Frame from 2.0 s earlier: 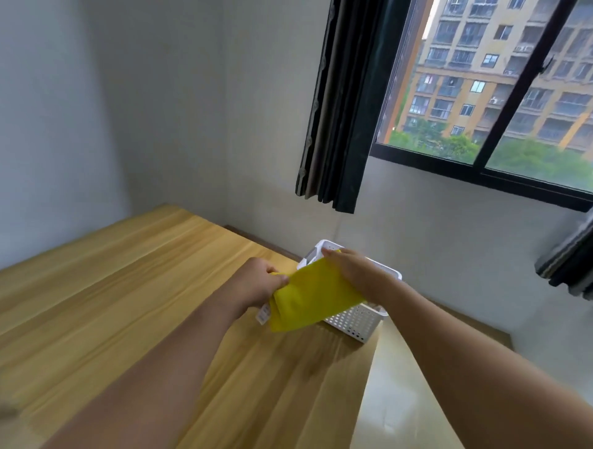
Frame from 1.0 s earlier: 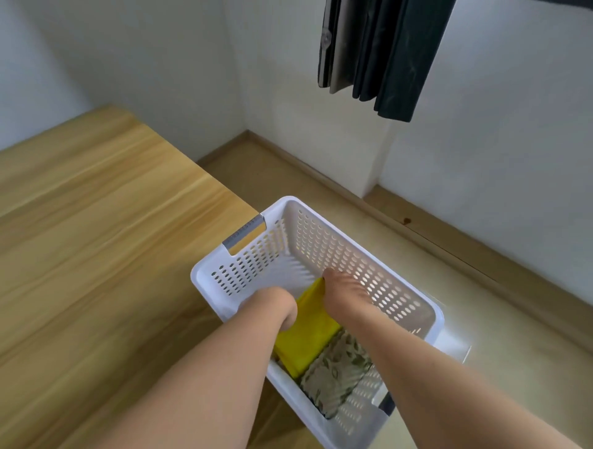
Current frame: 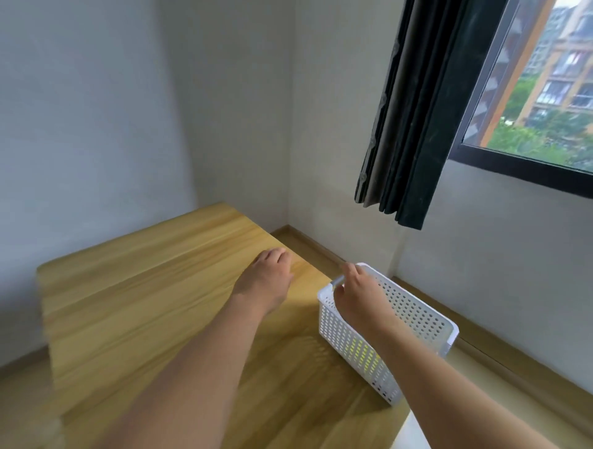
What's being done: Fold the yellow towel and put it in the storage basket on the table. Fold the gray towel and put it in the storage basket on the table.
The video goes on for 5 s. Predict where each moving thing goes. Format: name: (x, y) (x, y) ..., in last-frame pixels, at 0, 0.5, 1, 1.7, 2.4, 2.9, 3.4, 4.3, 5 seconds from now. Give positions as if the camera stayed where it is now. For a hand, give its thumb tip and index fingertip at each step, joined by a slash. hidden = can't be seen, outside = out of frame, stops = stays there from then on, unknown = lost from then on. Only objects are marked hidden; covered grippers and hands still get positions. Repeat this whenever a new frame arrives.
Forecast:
left hand: (291, 268)/(288, 249) (58, 291)/(67, 256) outside outside outside outside outside outside unknown
right hand: (343, 284)/(341, 274) (141, 328)/(160, 288) outside outside outside outside outside outside unknown

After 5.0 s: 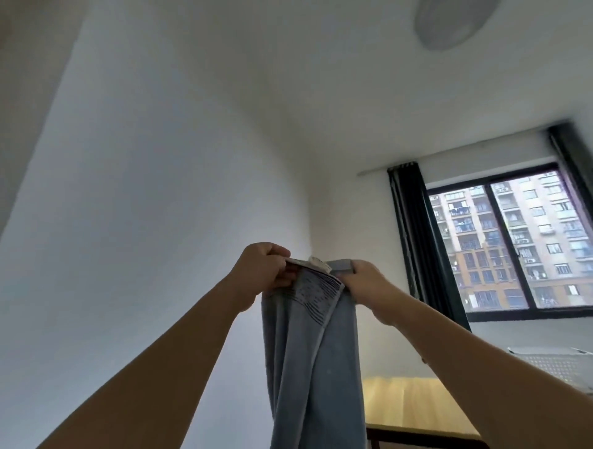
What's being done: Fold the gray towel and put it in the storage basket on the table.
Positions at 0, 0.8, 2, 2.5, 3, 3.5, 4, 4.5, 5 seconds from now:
gray towel with dark stripes: (315, 356) (282, 339) (351, 398) (332, 367) outside outside outside outside outside
left hand: (278, 266)/(289, 260) (269, 233)/(265, 245) (315, 325)/(323, 317) (298, 288)/(305, 278) (285, 357)/(287, 351) outside outside outside outside
right hand: (328, 275)/(324, 277) (316, 239)/(310, 249) (361, 303)/(357, 306) (350, 278)/(341, 270) (347, 346)/(341, 347) outside outside outside outside

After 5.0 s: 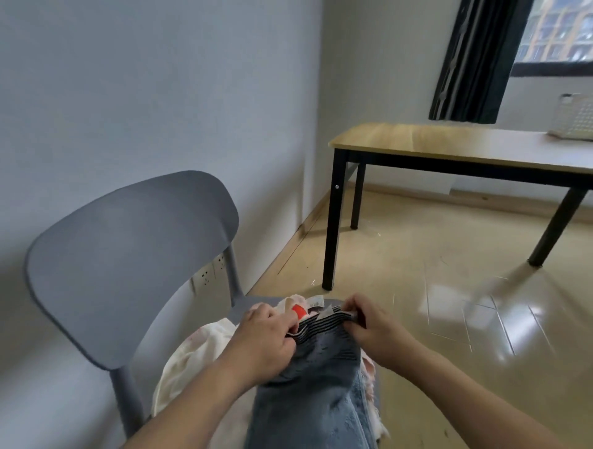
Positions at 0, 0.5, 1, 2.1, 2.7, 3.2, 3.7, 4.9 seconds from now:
gray towel with dark stripes: (313, 389) (319, 400) (320, 370) (348, 433) (345, 438) (369, 433) outside outside
left hand: (288, 332)/(291, 331) (289, 344)/(298, 330) (301, 337)/(297, 341) (320, 244)/(335, 256) (262, 186)/(298, 208) (274, 176)/(335, 160) (369, 262)/(378, 201) (275, 214)/(277, 229)
right hand: (343, 322)/(338, 313) (364, 342)/(349, 316) (342, 331)/(337, 317) (460, 324)/(440, 304) (444, 215)/(466, 244) (488, 158)/(405, 127) (489, 195)/(489, 212) (428, 266)/(426, 247)

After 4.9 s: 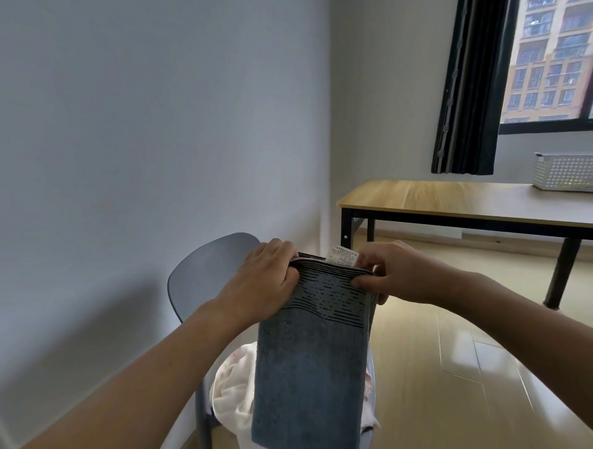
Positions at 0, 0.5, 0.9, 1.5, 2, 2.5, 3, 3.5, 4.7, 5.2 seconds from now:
gray towel with dark stripes: (313, 356) (334, 348) (344, 338) (333, 362) (328, 404) (327, 394) (327, 390) (319, 358) (328, 369) (332, 363)
left hand: (292, 262)/(293, 267) (300, 276)/(321, 268) (289, 262)/(294, 260) (298, 361)/(304, 360) (302, 377)/(303, 374) (301, 356)/(289, 348) (299, 358)/(303, 343) (308, 333)/(310, 329) (300, 341)/(287, 353) (306, 331)/(302, 345)
right hand: (350, 281)/(352, 274) (361, 277)/(370, 275) (356, 248)/(343, 238) (370, 361)/(364, 349) (353, 372)/(352, 369) (344, 364)/(346, 358) (344, 363)/(348, 360) (343, 338)/(337, 329) (345, 354)/(344, 358) (350, 355)/(350, 350)

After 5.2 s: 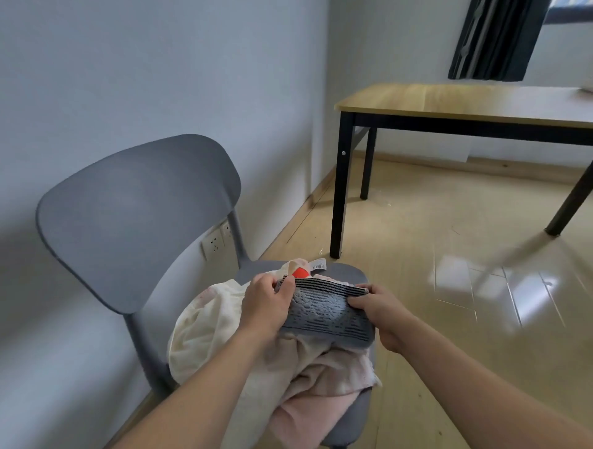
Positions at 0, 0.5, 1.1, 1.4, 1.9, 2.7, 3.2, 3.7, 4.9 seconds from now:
gray towel with dark stripes: (324, 312) (360, 252) (386, 200) outside outside outside outside outside outside
left hand: (290, 272)/(285, 290) (300, 192)/(293, 193) (363, 165)/(362, 183) outside outside outside outside outside outside
right hand: (349, 302)/(349, 294) (396, 227)/(380, 252) (419, 177)/(411, 197) outside outside outside outside outside outside/(592, 79)

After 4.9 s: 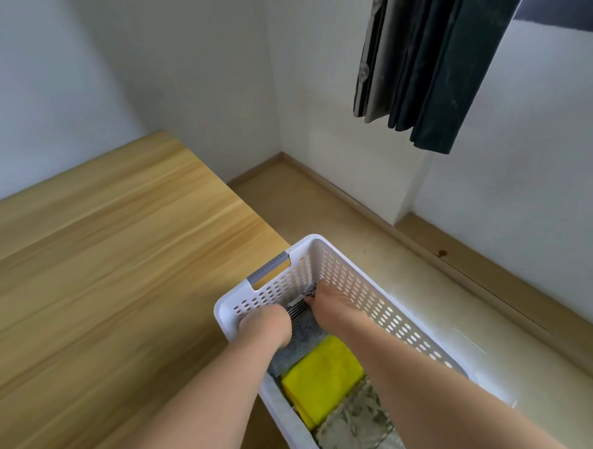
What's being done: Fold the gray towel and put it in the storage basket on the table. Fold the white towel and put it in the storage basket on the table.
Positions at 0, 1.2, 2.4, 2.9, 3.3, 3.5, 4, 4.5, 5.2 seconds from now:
left hand: (267, 332)/(271, 334) (93, 392)/(88, 333) unknown
right hand: (306, 293)/(318, 291) (163, 394)/(188, 335) unknown

